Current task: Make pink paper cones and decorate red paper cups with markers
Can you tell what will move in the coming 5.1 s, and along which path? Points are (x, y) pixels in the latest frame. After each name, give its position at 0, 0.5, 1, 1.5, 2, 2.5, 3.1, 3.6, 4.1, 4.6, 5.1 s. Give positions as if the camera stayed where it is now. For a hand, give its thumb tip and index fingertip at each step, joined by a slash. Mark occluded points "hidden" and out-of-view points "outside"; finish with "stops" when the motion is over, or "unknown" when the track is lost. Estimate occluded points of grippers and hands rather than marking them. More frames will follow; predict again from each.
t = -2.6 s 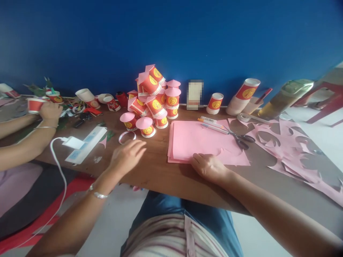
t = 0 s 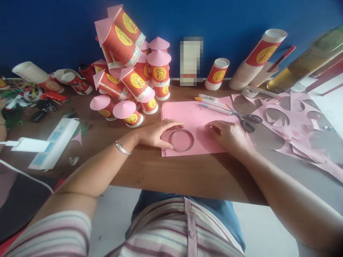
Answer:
left hand: (173, 149)/(186, 126) (180, 150)/(189, 128) (181, 150)/(189, 128) (180, 151)/(188, 126) (182, 150)/(188, 126) (181, 149)/(188, 125) (182, 150)/(188, 125) (181, 147)/(187, 123) (180, 139)/(185, 121) (180, 134)/(182, 124) (180, 132)/(181, 124)
right hand: (210, 128)/(206, 128) (210, 127)/(207, 127) (210, 127)/(206, 127) (212, 127)/(207, 127) (211, 127)/(206, 127) (238, 113)/(231, 108) (217, 120)/(210, 119) (232, 111)/(226, 104) (236, 110)/(228, 104) (230, 113)/(226, 108) (224, 114)/(220, 106)

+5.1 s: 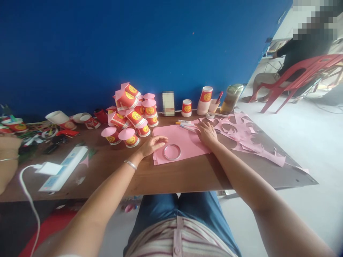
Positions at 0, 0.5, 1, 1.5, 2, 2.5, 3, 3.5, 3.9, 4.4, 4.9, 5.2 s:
white pen with orange end: (187, 125) (187, 125) (190, 126) (180, 130) (186, 133) (203, 125) (203, 128) (208, 123) (232, 103) (204, 115) (187, 126) (188, 127)
orange pen cap: (178, 123) (178, 123) (182, 125) (170, 129) (174, 136) (174, 129) (179, 129) stops
left hand: (166, 144)/(167, 140) (165, 145)/(167, 141) (164, 144)/(166, 141) (167, 133)/(168, 124) (174, 135)/(174, 139) (175, 130)/(177, 130) (172, 127)/(176, 125) (168, 138)/(171, 137) (168, 144)/(170, 138) (172, 157)/(172, 142) (172, 161)/(172, 143) (174, 160)/(171, 144)
right hand: (196, 130)/(193, 126) (194, 130)/(192, 129) (194, 126)/(193, 127) (190, 131)/(187, 132) (191, 128)/(189, 132) (208, 124)/(207, 126) (205, 128)/(207, 132) (216, 118)/(217, 124) (241, 97)/(245, 106) (205, 110)/(209, 115) (189, 121)/(191, 127) (189, 122)/(192, 127)

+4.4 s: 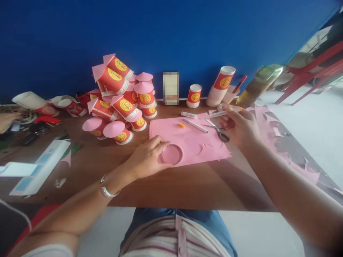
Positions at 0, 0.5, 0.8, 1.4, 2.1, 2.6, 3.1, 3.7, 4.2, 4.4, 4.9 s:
white pen with orange end: (222, 113) (194, 126) (195, 127) (193, 131) (185, 135) (185, 136) (196, 152) (187, 175) (200, 172) (223, 148) (240, 116)
right hand: (226, 104)/(229, 111) (198, 119)/(200, 126) (198, 120)/(200, 126) (194, 125)/(195, 131) (184, 130)/(188, 138) (184, 132)/(187, 139) (196, 154)/(192, 155) (187, 182)/(183, 181) (202, 184)/(193, 179) (224, 165)/(213, 159) (234, 124)/(230, 122)

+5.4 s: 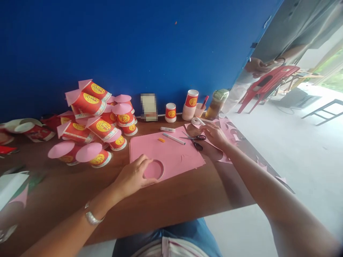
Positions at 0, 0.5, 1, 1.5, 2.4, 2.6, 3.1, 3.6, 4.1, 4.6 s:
white pen with orange end: (205, 125) (204, 123) (184, 141) (165, 143) (152, 149) (152, 148) (169, 153) (175, 141) (153, 156) (152, 158)
right hand: (204, 130)/(199, 131) (203, 127)/(199, 127) (185, 143)/(179, 140) (164, 139)/(167, 143) (151, 144)/(155, 148) (151, 145)/(154, 148) (168, 150)/(169, 153) (175, 156)/(169, 148) (157, 180)/(148, 161) (157, 179)/(149, 163)

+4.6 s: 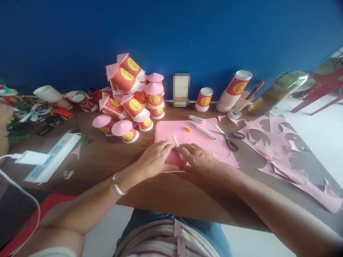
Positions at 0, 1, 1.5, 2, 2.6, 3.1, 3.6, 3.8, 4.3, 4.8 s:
white pen with orange end: (177, 146) (166, 140) (158, 133) (160, 141) (161, 144) (151, 156) (154, 175) (157, 180) (163, 185) (170, 190)
left hand: (179, 167)/(175, 150) (164, 143)/(166, 139) (159, 136)/(159, 135) (162, 145)/(161, 142) (163, 147)/(162, 146) (155, 156)/(155, 157) (154, 174)/(157, 173) (156, 178)/(160, 178) (160, 184)/(163, 185) (168, 193)/(173, 189)

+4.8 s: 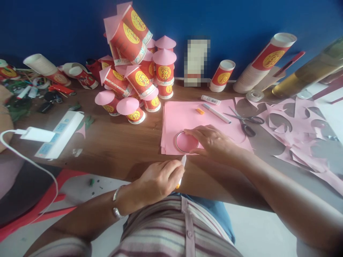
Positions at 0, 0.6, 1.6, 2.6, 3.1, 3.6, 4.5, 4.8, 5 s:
silver metal ring: (187, 141) (186, 142) (185, 141) (185, 141) (185, 141) (185, 141) (186, 139) (208, 122) (214, 124)
white pen with orange end: (181, 171) (160, 126) (184, 100) (187, 105) (190, 110) (200, 104) (203, 103) stops
orange pen cap: (200, 111) (200, 111) hidden (207, 106) (204, 111) (212, 110) (211, 114) stops
left hand: (178, 174)/(184, 170) (164, 129)/(160, 126) (186, 101)/(180, 103) (187, 108)/(181, 108) (189, 109)/(183, 116) (185, 108)/(182, 101) (180, 114)/(182, 113) (179, 113)/(180, 107) (181, 116)/(180, 105)
right hand: (191, 150)/(185, 133) (190, 153)/(183, 134) (201, 109)/(197, 109) (209, 105)/(207, 104) (203, 107)/(201, 112) (211, 109)/(207, 110) (186, 148)/(179, 132) (202, 130)/(203, 111) (208, 130)/(211, 117)

